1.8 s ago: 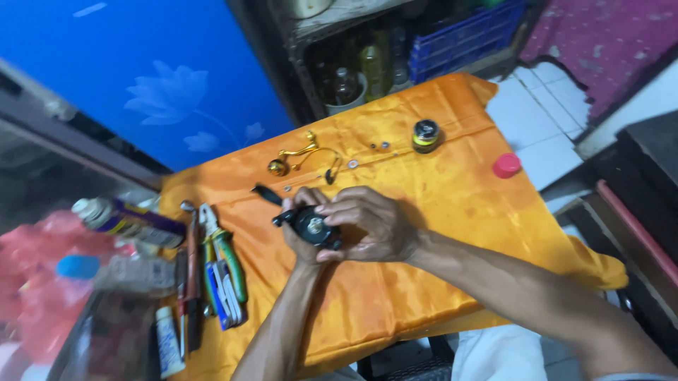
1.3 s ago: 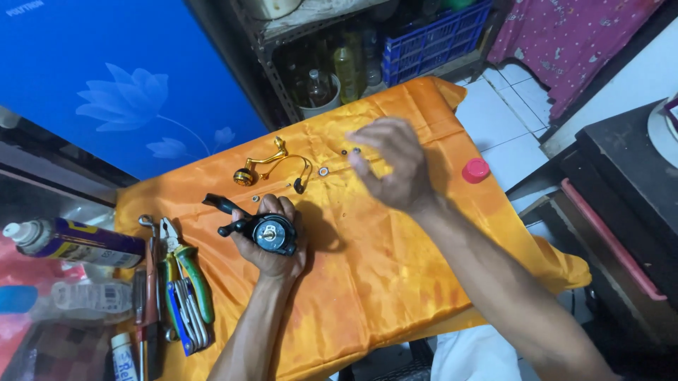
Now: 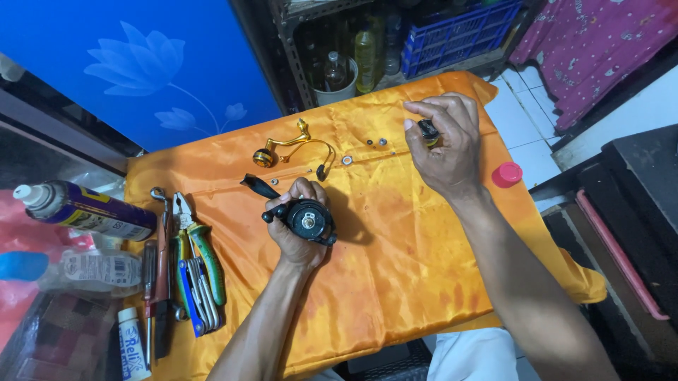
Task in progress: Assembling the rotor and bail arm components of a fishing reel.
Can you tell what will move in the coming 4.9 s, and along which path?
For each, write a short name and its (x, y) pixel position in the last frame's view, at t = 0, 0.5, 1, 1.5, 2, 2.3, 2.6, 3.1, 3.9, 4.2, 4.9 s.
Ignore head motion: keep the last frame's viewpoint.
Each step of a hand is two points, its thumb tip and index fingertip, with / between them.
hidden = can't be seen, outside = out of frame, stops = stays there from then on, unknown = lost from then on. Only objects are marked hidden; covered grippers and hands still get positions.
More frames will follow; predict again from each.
small dark metal nut: (370, 142) (370, 142) (370, 142) (370, 142) (370, 142) (370, 142) (371, 141) (369, 139) (367, 137) (352, 152) (304, 202)
right hand: (409, 121)/(406, 107) (402, 135)/(395, 130) (402, 139)/(397, 134) (395, 147)/(392, 139) (380, 156)/(380, 151) (376, 138)/(378, 138) (366, 148)/(373, 151) (369, 143)/(376, 148) (372, 139)/(375, 139) (368, 141)/(372, 140) (308, 209)/(306, 204)

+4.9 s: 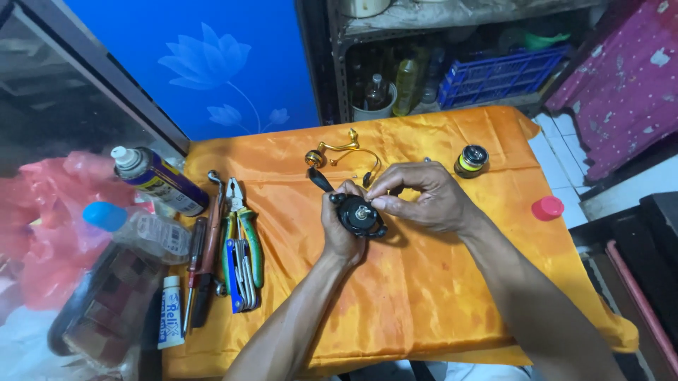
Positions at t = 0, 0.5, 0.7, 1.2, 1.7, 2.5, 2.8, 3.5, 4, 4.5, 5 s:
small dark metal nut: (368, 198) (362, 208) (361, 210) (363, 213) (362, 215) (361, 217) (356, 223) (354, 221) (358, 221) (357, 220) (359, 214)
right hand: (371, 204)/(371, 199) (375, 213)/(371, 208) (372, 220)/(368, 209) (372, 218)/(365, 208) (366, 221)/(361, 213) (364, 220)/(356, 211) (370, 218)/(358, 206) (367, 223)/(354, 212) (360, 223)/(355, 213) stops

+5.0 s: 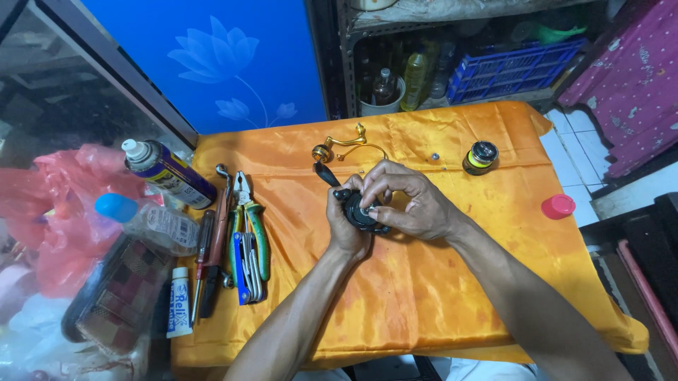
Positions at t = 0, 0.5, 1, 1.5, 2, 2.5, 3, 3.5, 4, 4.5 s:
small silver bearing: (434, 157) (434, 157) (434, 157) (434, 157) (434, 157) (434, 157) (436, 156) (435, 156) (437, 153) (437, 143)
left hand: (348, 181)/(360, 191) (338, 183)/(355, 194) (334, 183)/(347, 194) (339, 184)/(353, 193) stops
right hand: (369, 214)/(360, 205) (428, 149)/(422, 133) (446, 153)/(442, 153) (450, 148)/(448, 145) (450, 151)/(448, 148) (439, 157)/(441, 152) (439, 159)/(440, 155) (439, 161)/(438, 157) (439, 156)/(443, 153) (444, 146)/(429, 146)

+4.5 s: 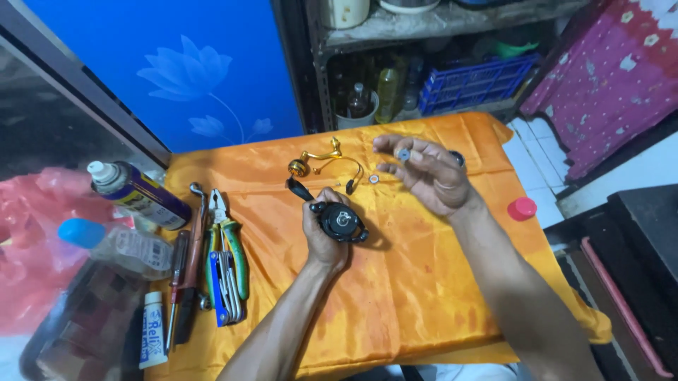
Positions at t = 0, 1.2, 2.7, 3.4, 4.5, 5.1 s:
black fishing reel body with rotor: (339, 221) (351, 228) (340, 217) (340, 213) (323, 217) (335, 224)
small silver bearing: (404, 155) (350, 196) (369, 199) (385, 179) hidden (363, 183)
white tissue wad: hidden hidden hidden hidden (339, 194) (353, 182)
left hand: (318, 196)/(333, 207) (344, 196)/(355, 193) (327, 185)/(339, 186) (324, 189)/(339, 190) (318, 196)/(338, 160) (327, 199)/(343, 177)
right hand: (411, 157)/(397, 158) (355, 199)/(349, 190) (367, 205)/(365, 197) (391, 178)/(379, 177) (349, 208)/(340, 198) (362, 189)/(364, 177)

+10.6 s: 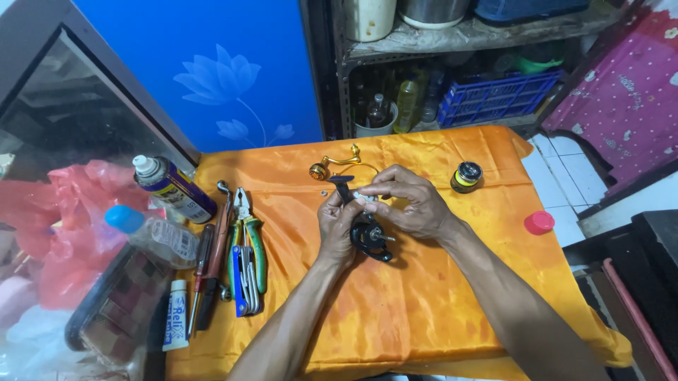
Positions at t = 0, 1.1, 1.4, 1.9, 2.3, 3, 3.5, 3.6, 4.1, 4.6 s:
black fishing reel body with rotor: (369, 235) (366, 233) (365, 232) (368, 234) (370, 236) (367, 236) (365, 230) (365, 229) (362, 224) (356, 224)
left hand: (363, 197)/(361, 196) (359, 195)/(357, 195) (359, 194)/(359, 194) (362, 195)/(359, 195) (365, 197)/(363, 198) (359, 195)/(357, 196) (356, 190)/(355, 178) (355, 191)/(356, 176) (350, 183)/(362, 178) (339, 196)/(356, 206)
right hand: (368, 205)/(362, 191) (368, 200)/(364, 187) (374, 193)/(362, 185) (372, 196)/(368, 184) (370, 203)/(369, 190) (366, 202)/(367, 185) (378, 188)/(380, 175) (378, 188)/(381, 174) (361, 205)/(357, 193) (383, 193)/(372, 185)

